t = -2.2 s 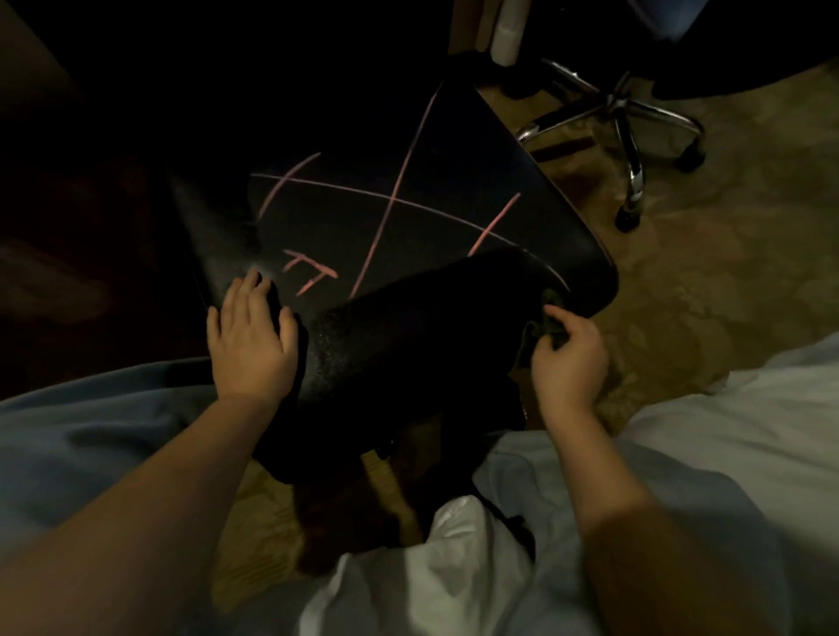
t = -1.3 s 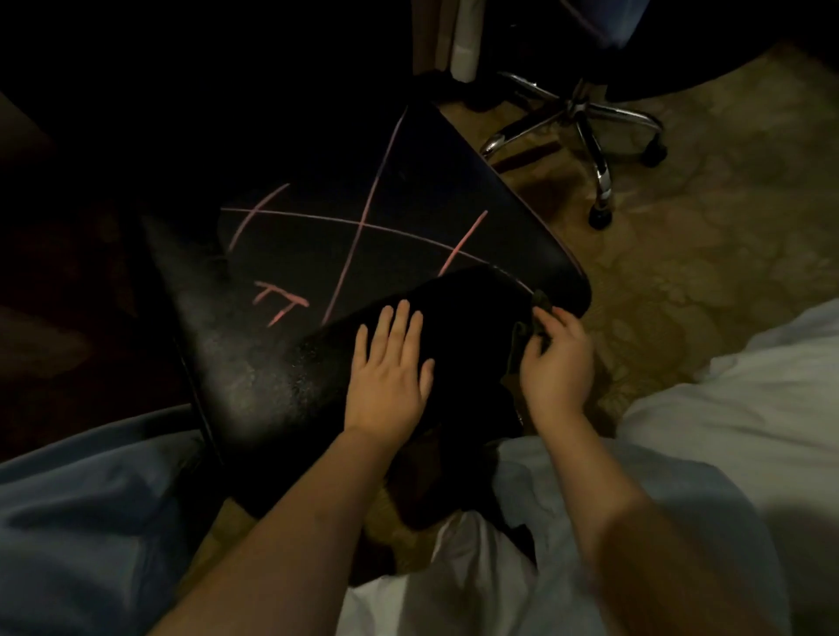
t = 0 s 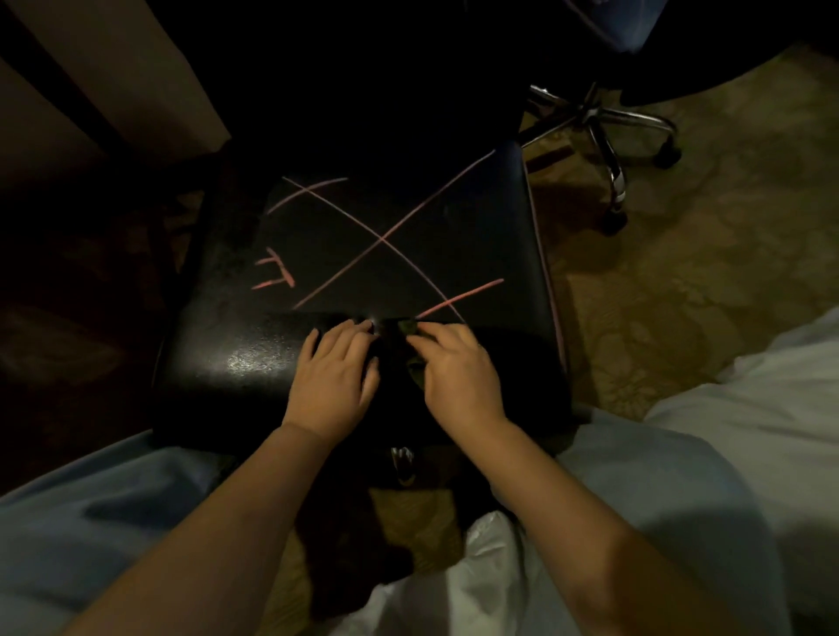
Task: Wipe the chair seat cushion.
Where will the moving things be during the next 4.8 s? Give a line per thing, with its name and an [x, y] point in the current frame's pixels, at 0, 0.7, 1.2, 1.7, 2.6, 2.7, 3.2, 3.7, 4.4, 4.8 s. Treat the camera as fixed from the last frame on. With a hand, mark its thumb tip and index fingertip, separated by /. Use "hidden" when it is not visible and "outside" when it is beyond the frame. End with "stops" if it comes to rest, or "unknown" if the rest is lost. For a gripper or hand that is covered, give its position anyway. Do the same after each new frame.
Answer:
small dark green cloth: [412, 341] [522, 409] [543, 360] [548, 433] [542, 416] [538, 445] [545, 381] [567, 428] [531, 358] [447, 417]
left hand: [374, 360]/[370, 341] [470, 362]/[458, 327] [463, 362]/[455, 324] [460, 366]/[452, 327] [460, 364]/[453, 325] [458, 365]/[452, 326] [461, 366]/[454, 325] [457, 366]/[451, 326] [434, 377]/[436, 336] [370, 396]/[383, 355]
right hand: [433, 364]/[413, 335] [548, 437]/[521, 409] [561, 372]/[549, 346] [539, 445]/[541, 418] [555, 397]/[548, 385] [549, 432]/[542, 419] [554, 357]/[549, 347] [566, 417]/[560, 408] [535, 346]/[529, 337] [466, 443]/[451, 409]

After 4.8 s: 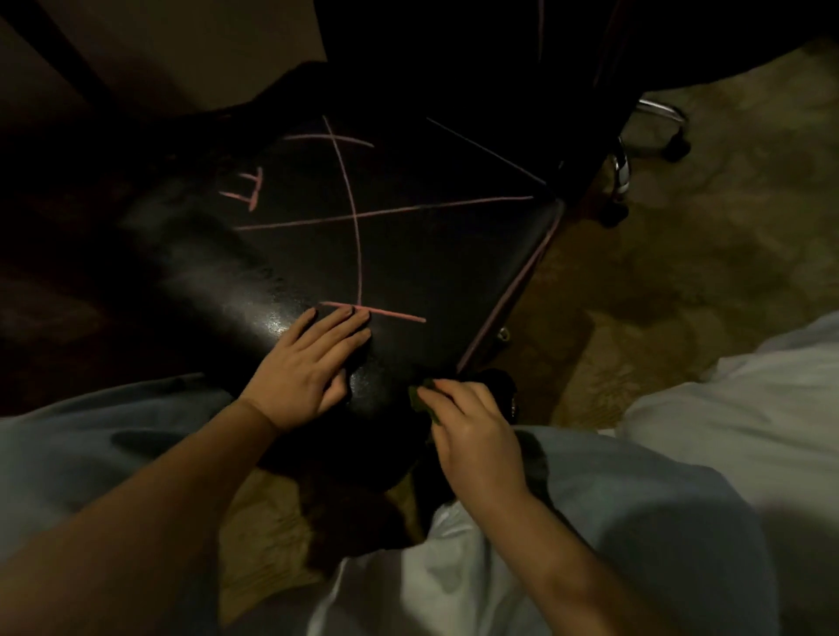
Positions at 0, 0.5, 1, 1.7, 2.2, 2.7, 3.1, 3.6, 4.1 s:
black swivel chair with pink marks: [355, 215] [346, 215] [345, 217] [345, 218] [344, 217] [344, 217] [343, 217] [340, 219] [326, 225]
small dark green cloth: [421, 399] [471, 343] [404, 395] [408, 395] [472, 348] [416, 397] [475, 349] [403, 416] [427, 382]
left hand: [344, 373]/[361, 331] [369, 352]/[377, 321] [362, 359]/[369, 323] [367, 359]/[375, 323] [368, 358]/[375, 322] [366, 358]/[373, 321] [368, 357]/[374, 322] [366, 348]/[377, 325] [283, 438]/[291, 373]
right hand: [438, 425]/[425, 390] [477, 352]/[470, 330] [419, 408]/[409, 386] [417, 410]/[409, 388] [476, 355]/[471, 334] [423, 407]/[413, 389] [478, 353]/[475, 337] [406, 425]/[398, 407] [428, 396]/[426, 365]

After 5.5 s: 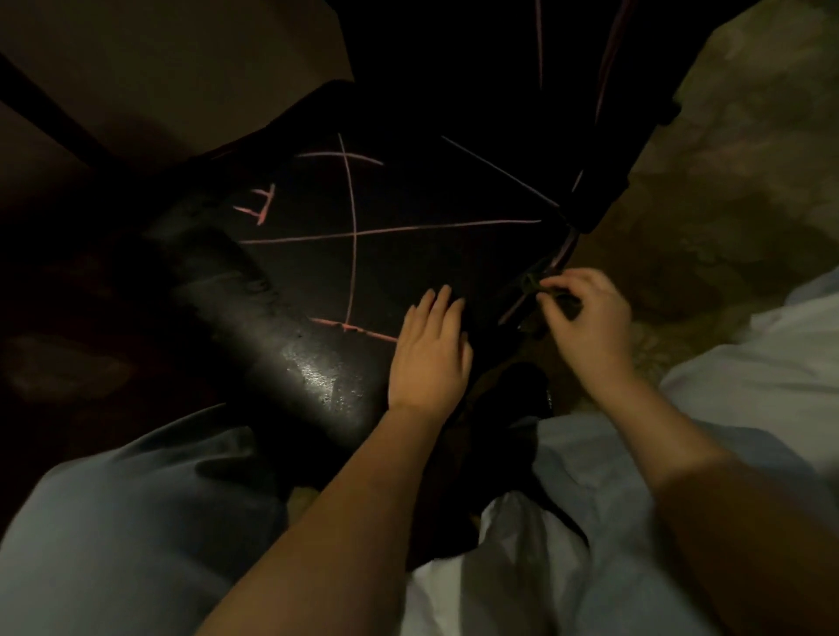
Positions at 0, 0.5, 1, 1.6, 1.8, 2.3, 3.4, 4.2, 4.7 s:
small dark green cloth: [544, 295] [480, 339] [522, 299] [523, 306] [482, 333] [494, 328] [481, 339] [517, 310] [497, 320]
left hand: [464, 333]/[459, 303] [459, 342]/[452, 304] [458, 342]/[451, 301] [450, 348]/[447, 306] [447, 351]/[445, 307] [443, 353]/[443, 309] stops
right hand: [545, 296]/[546, 287] [492, 353]/[478, 341] [527, 307]/[515, 298] [524, 312]/[515, 302] [491, 342]/[479, 333] [498, 339]/[489, 327] [492, 348]/[480, 344] [525, 320]/[511, 315] [510, 329]/[496, 327]

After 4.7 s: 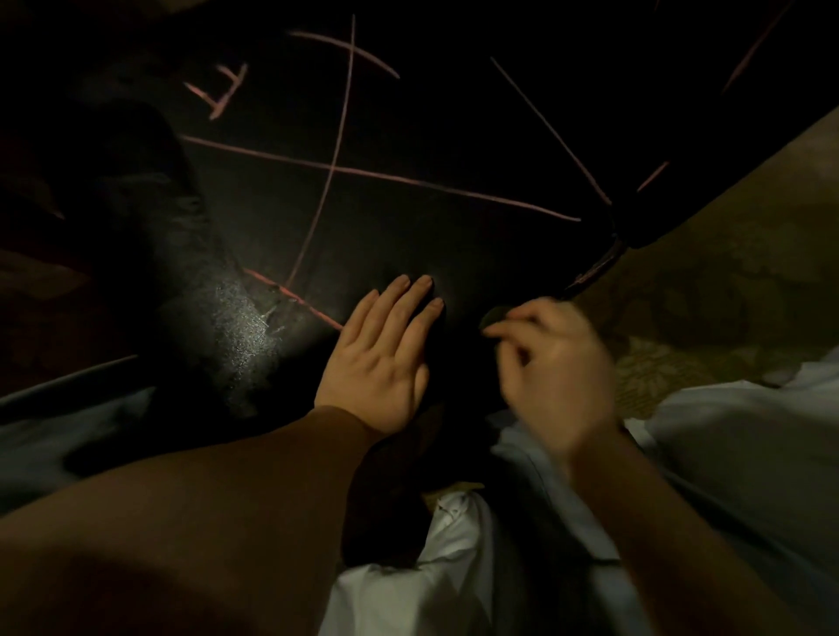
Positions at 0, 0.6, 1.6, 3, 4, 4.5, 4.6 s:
small dark green cloth: [498, 324] [512, 316] [553, 295] [564, 299] [610, 246] [608, 245] [590, 271]
right hand: [512, 339]/[495, 332] [528, 327]/[509, 319] [564, 302]/[547, 293] [581, 298]/[561, 292] [620, 267]/[609, 235] [625, 259]/[604, 237] [611, 275]/[587, 256]

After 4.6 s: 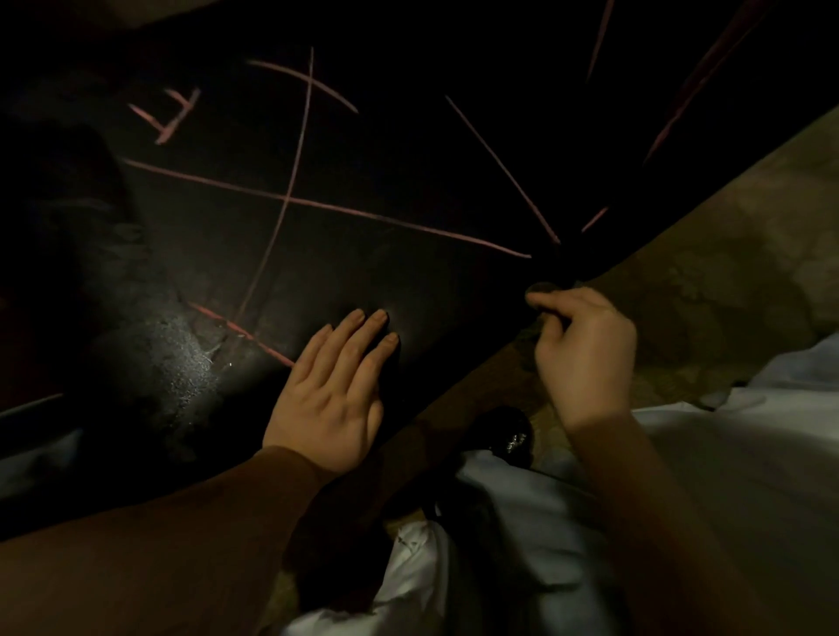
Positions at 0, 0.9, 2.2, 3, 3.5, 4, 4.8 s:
black swivel chair with pink marks: [287, 199] [287, 199] [286, 198] [285, 196] [274, 195] [259, 189] [265, 184]
small dark green cloth: [540, 307] [571, 281] [555, 287] [527, 235] [517, 286] [461, 366] [468, 250]
left hand: [373, 393]/[385, 330] [373, 392]/[383, 330] [367, 396]/[381, 331] [369, 397]/[381, 334] [304, 408]/[329, 352] [337, 339]/[331, 283] [354, 316]/[358, 265]
right hand: [559, 311]/[537, 292] [587, 284]/[574, 261] [566, 316]/[560, 269] [515, 248]/[537, 210] [511, 317]/[528, 268] [446, 414]/[471, 342] [439, 272]/[487, 230]

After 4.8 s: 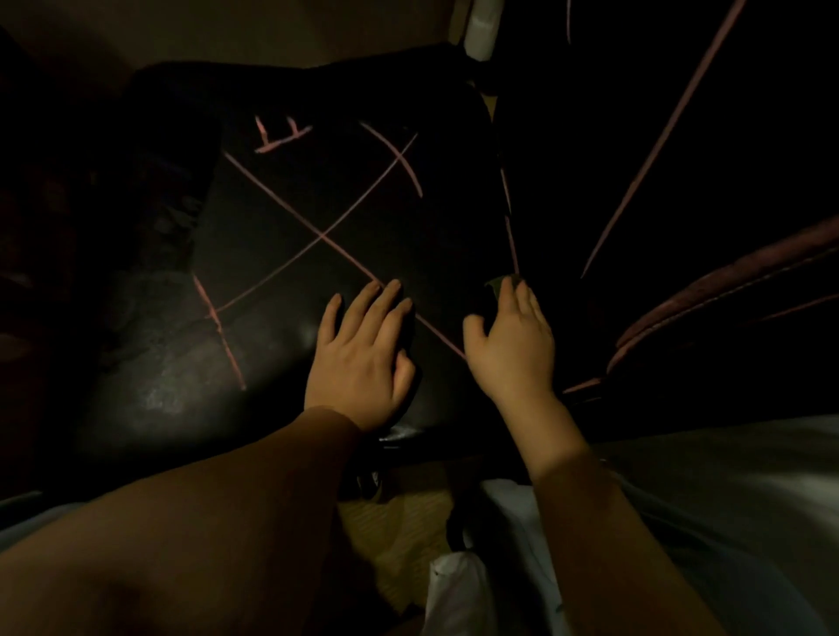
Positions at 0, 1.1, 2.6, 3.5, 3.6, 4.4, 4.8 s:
small dark green cloth: [501, 287] [478, 366] [495, 255] [494, 372] [492, 355] [474, 201] [477, 331]
left hand: [404, 351]/[401, 304] [359, 365]/[373, 316] [386, 353]/[386, 305] [388, 352]/[388, 304] [388, 352]/[388, 305] [383, 352]/[387, 305] [384, 354]/[389, 312]
right hand: [477, 308]/[516, 268] [435, 439]/[452, 389] [493, 277]/[513, 252] [465, 413]/[477, 366] [460, 384]/[477, 340] [451, 215]/[451, 178] [446, 371]/[439, 316]

